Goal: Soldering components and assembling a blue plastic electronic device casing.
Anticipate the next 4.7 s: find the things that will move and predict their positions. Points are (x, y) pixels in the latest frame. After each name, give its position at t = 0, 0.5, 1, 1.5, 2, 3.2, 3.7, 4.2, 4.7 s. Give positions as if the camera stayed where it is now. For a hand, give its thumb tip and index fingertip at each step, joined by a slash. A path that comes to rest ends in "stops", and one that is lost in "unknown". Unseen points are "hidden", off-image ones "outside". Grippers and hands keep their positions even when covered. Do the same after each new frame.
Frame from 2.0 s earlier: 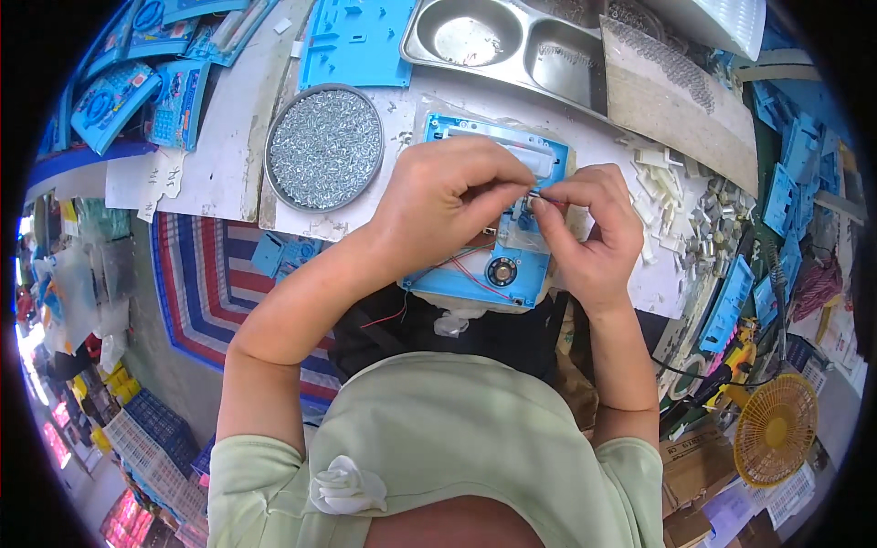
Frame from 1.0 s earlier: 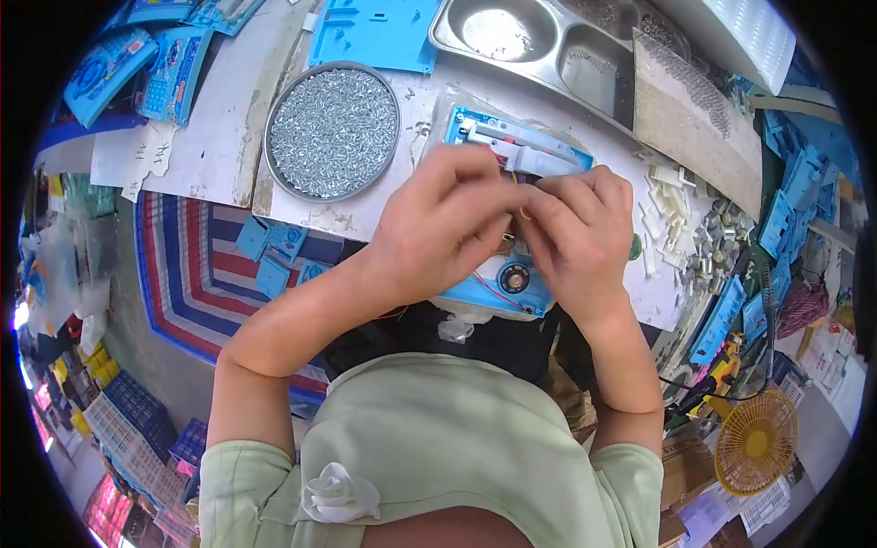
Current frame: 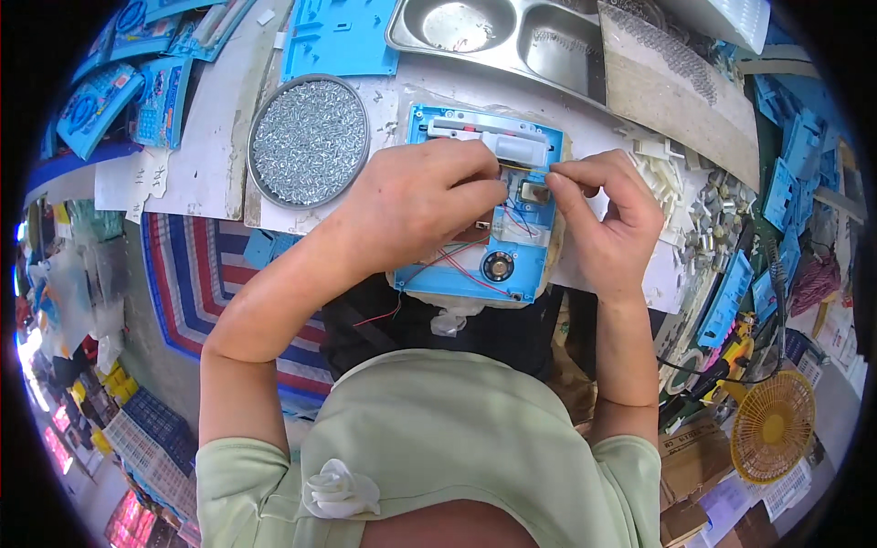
black soldering iron: (778, 290) (778, 290) (778, 290) (782, 356) (628, 277) (595, 284) (606, 287) (603, 276) (620, 277)
thin yellow wires: (521, 169) (544, 189) hidden hidden hidden hidden hidden hidden hidden
left hand: (476, 208)/(499, 193) (521, 190)/(533, 177) (517, 185)/(531, 178) (515, 191)/(530, 179) stops
right hand: (549, 182)/(559, 172) (548, 200)/(562, 194) (774, 334)/(767, 318) (777, 381)/(780, 366) (622, 301)/(636, 279) (582, 306)/(602, 292) (590, 307)/(602, 301) (591, 302)/(610, 285) (604, 304)/(626, 282)

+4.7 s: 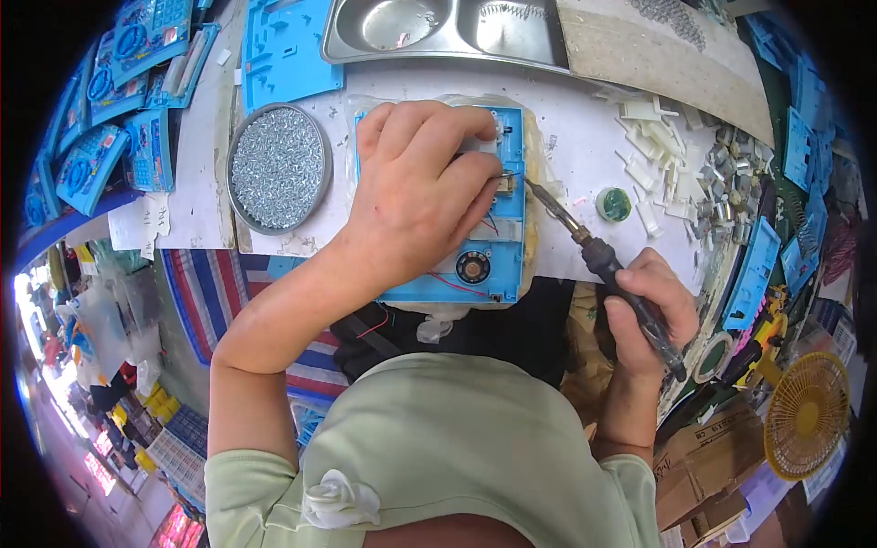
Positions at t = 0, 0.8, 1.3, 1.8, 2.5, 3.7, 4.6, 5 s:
black soldering iron: (607, 267) (580, 283) (579, 279) (584, 279) (576, 278) (668, 258) (645, 279) (628, 284)
left hand: (475, 183)/(490, 168) (475, 185)/(489, 170) (475, 184)/(490, 169) (476, 182)/(490, 168) (476, 182)/(489, 169) (475, 183)/(489, 171) (473, 190)/(483, 176) (472, 203)/(483, 187)
right hand: (599, 297)/(621, 271) (564, 309)/(583, 296) (568, 307)/(588, 292) (570, 308)/(591, 293) (563, 307)/(582, 292) (667, 324)/(680, 252) (626, 298)/(658, 281) (607, 307)/(637, 288)

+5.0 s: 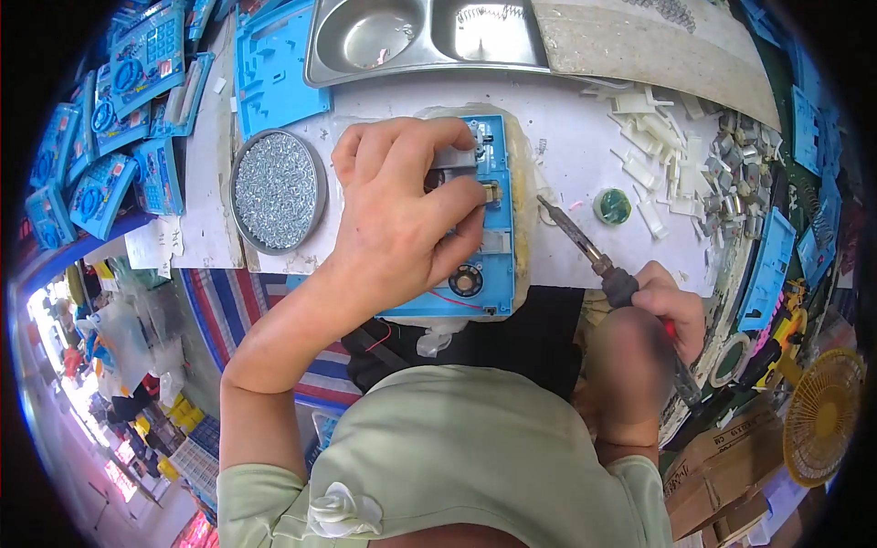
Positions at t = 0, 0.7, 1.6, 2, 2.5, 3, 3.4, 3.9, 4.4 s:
black soldering iron: (623, 292) (589, 287) (576, 304) (582, 302) (585, 301) (593, 289) (608, 295) (497, 133) (479, 152)
red and blue wire pair: hidden hidden hidden hidden hidden hidden (406, 189) (427, 175) (430, 175)
left hand: (461, 215)/(469, 199) (460, 216)/(470, 202) (462, 219)/(470, 202) (461, 217)/(472, 201) (463, 215)/(470, 200) (430, 240)/(461, 219) (398, 231)/(398, 215) (422, 188)/(427, 175) (422, 189)/(422, 191)
right hand: (604, 317)/(636, 295) (566, 303)/(595, 283) (550, 314)/(572, 310) (556, 316)/(581, 308) (559, 314)/(590, 304) (568, 303)/(600, 291) (581, 309)/(618, 296) (453, 175)/(465, 82) (454, 187)/(458, 128)

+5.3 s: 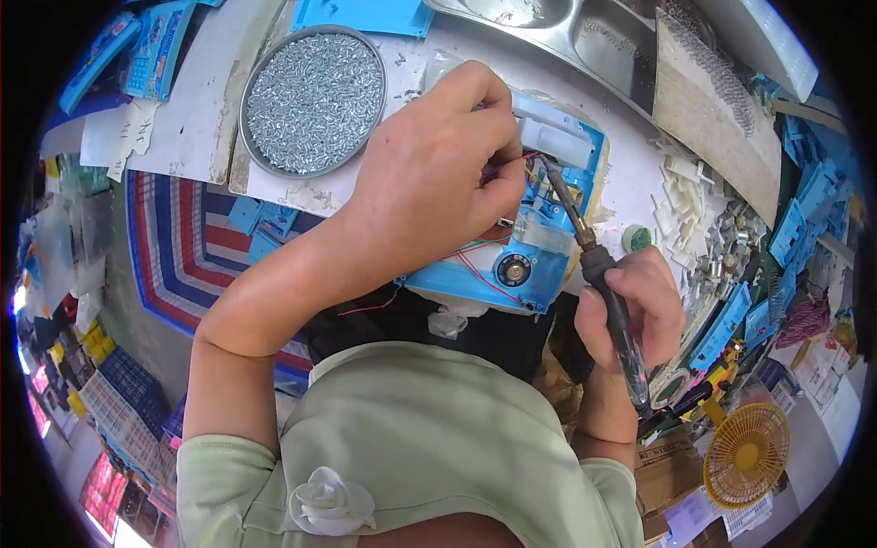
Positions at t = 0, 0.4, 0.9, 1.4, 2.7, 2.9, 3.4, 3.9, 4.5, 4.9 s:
black soldering iron: (602, 274) (598, 266) (603, 264) (602, 258) (618, 278) (618, 276) (621, 277) (629, 278) (673, 283) (682, 288)
left hand: (505, 163)/(498, 154) (505, 161)/(498, 153) (507, 159)/(500, 153) (504, 161)/(499, 153) (507, 155)/(499, 151) (506, 156)/(498, 152) (506, 157)/(499, 151) (504, 158)/(499, 149) (534, 188)/(556, 176) (522, 229)/(550, 218)
right hand: (574, 281)/(617, 271) (572, 273)/(607, 266) (583, 273)/(614, 257) (583, 266)/(611, 250) (596, 287)/(632, 272) (598, 288)/(635, 272) (600, 289)/(636, 274) (609, 291)/(646, 277) (655, 296)/(692, 281) (654, 299)/(697, 282)

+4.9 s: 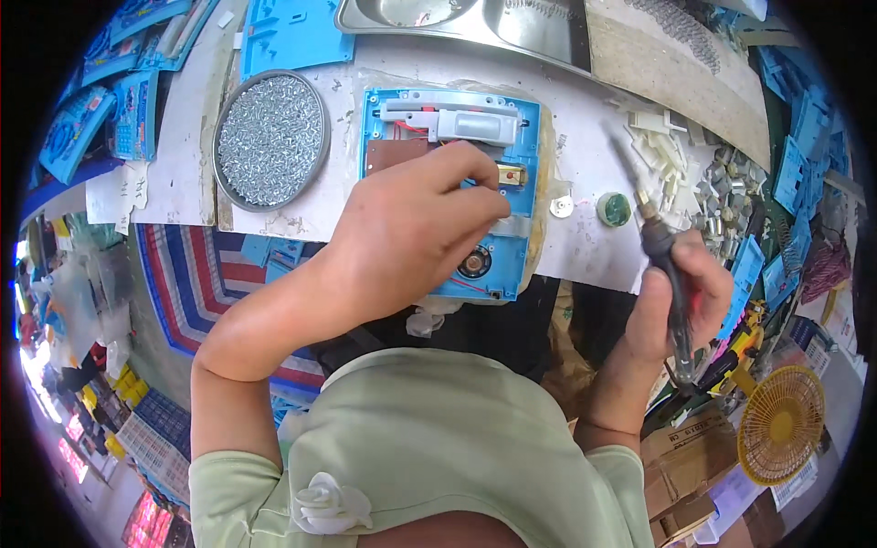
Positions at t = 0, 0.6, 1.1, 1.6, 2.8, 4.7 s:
black soldering iron: (660, 251) (563, 205) (587, 319) (575, 314) (607, 316) (580, 340)
left hand: (475, 219)/(498, 202) (482, 216)/(485, 206) (461, 244)/(472, 232) (462, 246)/(471, 233) (452, 248)/(471, 236) (460, 254)/(473, 239)
right hand: (631, 268)/(677, 241) (531, 220)/(561, 180) (575, 334)/(590, 309) (566, 327)/(577, 303) (596, 330)/(620, 303) (567, 351)/(593, 327)

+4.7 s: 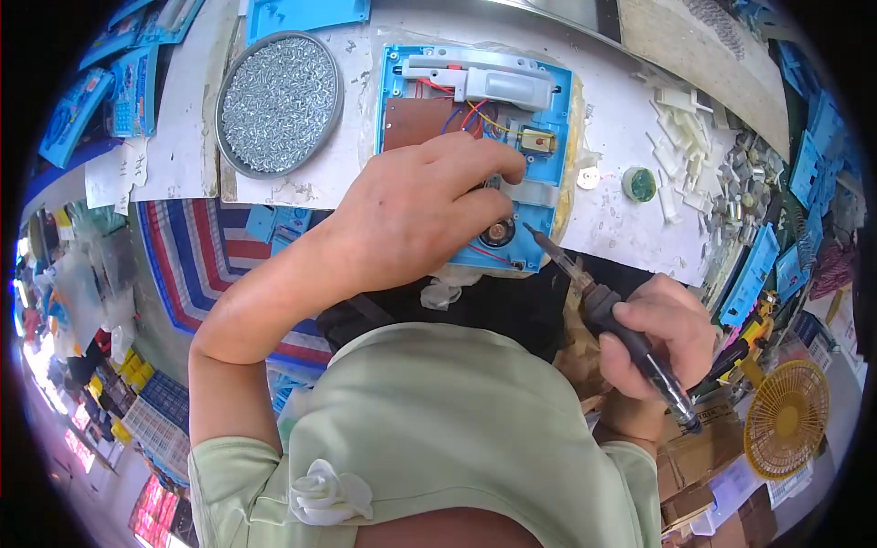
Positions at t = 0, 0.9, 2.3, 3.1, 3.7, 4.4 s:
left hand: (479, 223)/(495, 207) (474, 220)/(493, 204) (429, 219)/(435, 191) (499, 174)/(524, 147) (504, 184)/(531, 147) (481, 169)/(509, 126)
right hand: (594, 328)/(623, 303) (600, 322)/(629, 298) (754, 272)/(755, 247) (558, 156)/(574, 159) (552, 148)/(575, 160) (537, 141)/(562, 116)

